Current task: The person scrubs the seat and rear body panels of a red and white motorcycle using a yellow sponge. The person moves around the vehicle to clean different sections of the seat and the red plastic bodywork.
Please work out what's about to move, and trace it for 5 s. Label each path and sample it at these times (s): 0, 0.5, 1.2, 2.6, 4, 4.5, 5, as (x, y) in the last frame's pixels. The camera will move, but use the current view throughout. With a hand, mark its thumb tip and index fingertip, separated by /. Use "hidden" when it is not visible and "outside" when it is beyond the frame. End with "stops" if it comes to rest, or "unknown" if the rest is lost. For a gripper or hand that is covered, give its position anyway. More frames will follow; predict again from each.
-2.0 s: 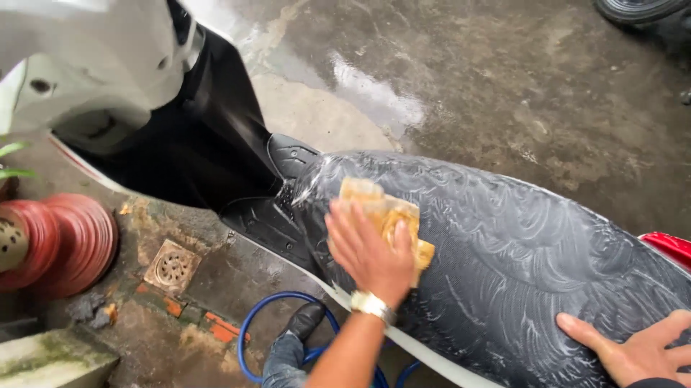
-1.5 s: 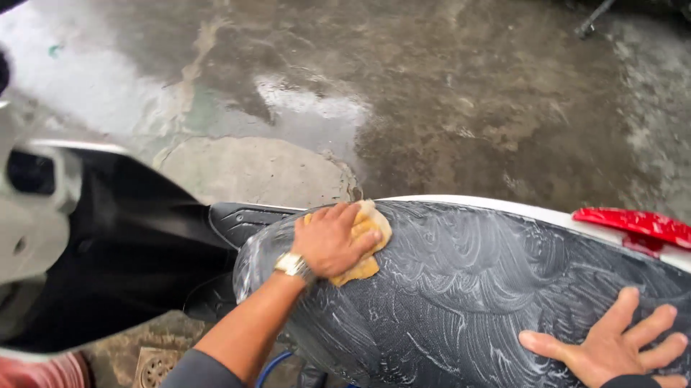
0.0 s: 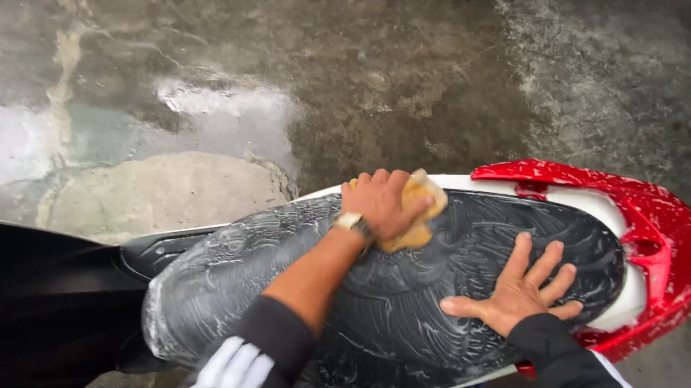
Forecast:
yellow sponge cloth: (405, 211) (390, 228) (240, 244) (400, 292) (617, 264) (589, 279) (521, 330)
left hand: (429, 200)/(404, 188) (411, 208)/(386, 184) (259, 244)/(256, 237) (351, 287)/(299, 277) (416, 284)/(300, 273) (414, 280)/(300, 269) (421, 295)/(300, 264)
right hand: (441, 306)/(532, 243) (442, 305)/(528, 242) (440, 304)/(534, 240) (370, 339)/(379, 273) (576, 265)/(615, 242) (547, 287)/(578, 257) (468, 321)/(506, 299)

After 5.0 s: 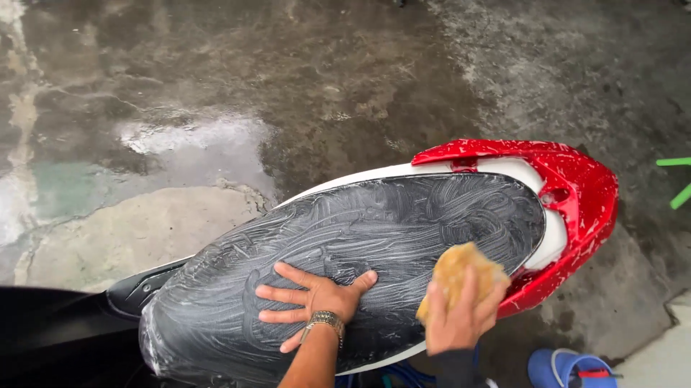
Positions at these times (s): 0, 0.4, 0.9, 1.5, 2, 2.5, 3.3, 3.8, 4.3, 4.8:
yellow sponge cloth: (462, 282) (439, 309) (416, 342) (404, 238) (397, 216) (394, 235) (330, 283) (311, 341) (273, 362) (175, 382)
left hand: (380, 271)/(273, 265) (385, 282)/(285, 260) (388, 287)/(288, 258) (384, 280)/(281, 259) (378, 273)/(273, 269) (380, 247)/(339, 222) (343, 280)/(315, 276) (303, 339)/(280, 344) (251, 374)/(240, 384) (135, 373)/(143, 368)
right hand: (423, 286)/(451, 262) (384, 303)/(413, 277) (356, 318)/(382, 289) (392, 254)/(408, 220) (370, 247)/(376, 207) (398, 298)/(449, 220) (396, 307)/(449, 221) (395, 304)/(447, 217) (399, 293)/(453, 212) unknown

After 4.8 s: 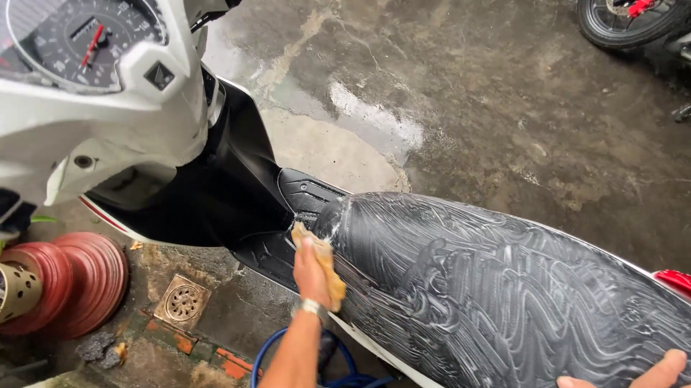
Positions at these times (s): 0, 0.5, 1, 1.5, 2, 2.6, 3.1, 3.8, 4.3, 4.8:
yellow sponge cloth: (321, 266) (336, 214) (363, 213) (393, 232) (412, 223) (467, 228) (537, 320) (568, 341) outside outside
left hand: (312, 237)/(305, 238) (349, 191)/(349, 198) (387, 197)/(374, 205) (422, 226)/(408, 208) (448, 211)/(441, 183) (509, 227)/(502, 206) (562, 336)/(567, 294) (606, 342)/(577, 300) outside outside

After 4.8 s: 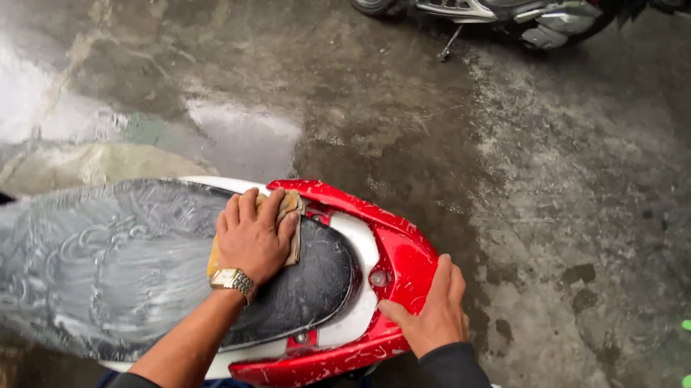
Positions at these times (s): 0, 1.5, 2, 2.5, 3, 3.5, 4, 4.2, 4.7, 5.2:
yellow sponge cloth: (262, 233) (328, 285) (275, 280) (292, 264) (282, 277) (259, 314) (407, 304) (406, 343) (419, 278) (349, 252)
left hand: (294, 216)/(281, 193) (329, 256)/(286, 254) (268, 253)/(240, 263) (282, 238)/(259, 249) (368, 312)/(363, 369) (414, 326)/(423, 319) (467, 341)/(445, 359) (476, 341)/(458, 368) (470, 343)/(434, 354) (422, 302)/(431, 346)
right hand: (383, 301)/(447, 257) (425, 268)/(415, 223) unknown

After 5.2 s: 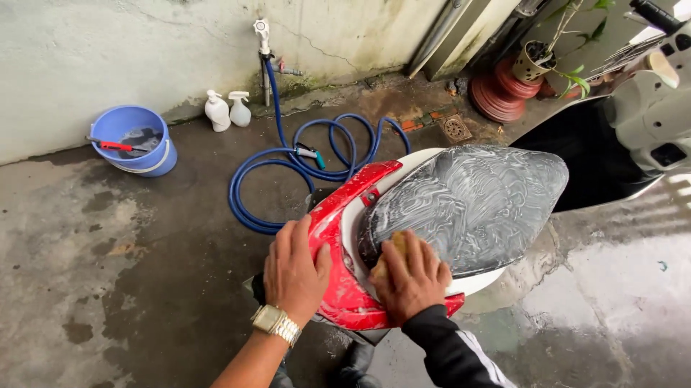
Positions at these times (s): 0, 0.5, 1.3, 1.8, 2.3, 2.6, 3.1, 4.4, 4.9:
yellow sponge cloth: (402, 257) (419, 221) (407, 238) (383, 231) (377, 209) (380, 209) (324, 207) (426, 189) (431, 177)
left hand: (326, 247)/(307, 217) (396, 283)/(360, 245) (380, 270)/(367, 238) (362, 266)/(355, 239) (362, 268)/(353, 239) (361, 267)/(358, 250) (357, 264)/(338, 246) (387, 253)/(339, 227) (387, 250)/(337, 225)
right hand: (385, 270)/(396, 241) (394, 237)/(394, 211) (399, 256)/(392, 228) (361, 255)/(364, 223) (353, 226)/(359, 197) (356, 236)/(355, 206) (321, 222)/(317, 195) (417, 192)/(413, 166) (428, 182)/(423, 163)

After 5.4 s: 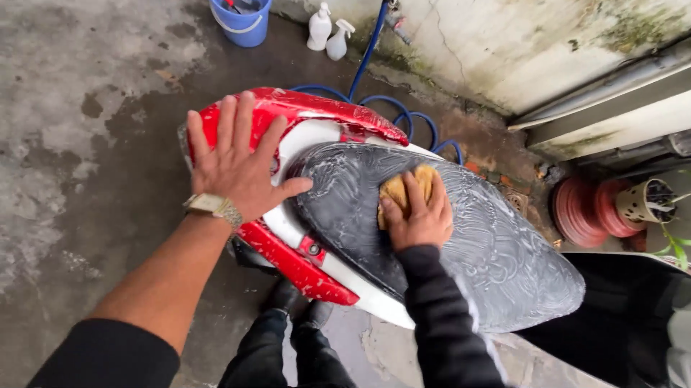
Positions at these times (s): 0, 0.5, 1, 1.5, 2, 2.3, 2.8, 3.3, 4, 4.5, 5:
yellow sponge cloth: (408, 196) (347, 215) (320, 212) (358, 209) (381, 162) (405, 168) (405, 219) (471, 204) (480, 182) (484, 202) (501, 209)
left hand: (310, 184)/(282, 117) (306, 193)/(291, 159) (280, 171)/(288, 151) (298, 179)/(287, 143) (344, 163)/(334, 139) (352, 168)/(344, 139) (370, 189)/(368, 152) (470, 216)/(433, 166) (477, 240)/(437, 163) stops
right hand: (383, 212)/(405, 183) (317, 234)/(339, 203) (290, 228)/(303, 195) (333, 224)/(352, 193) (365, 167)/(382, 155) (385, 172)/(402, 158) (403, 220)/(409, 197) (464, 208)/(474, 191) (484, 171)/(480, 175) (490, 188)/(493, 183) (505, 202)/(504, 204)

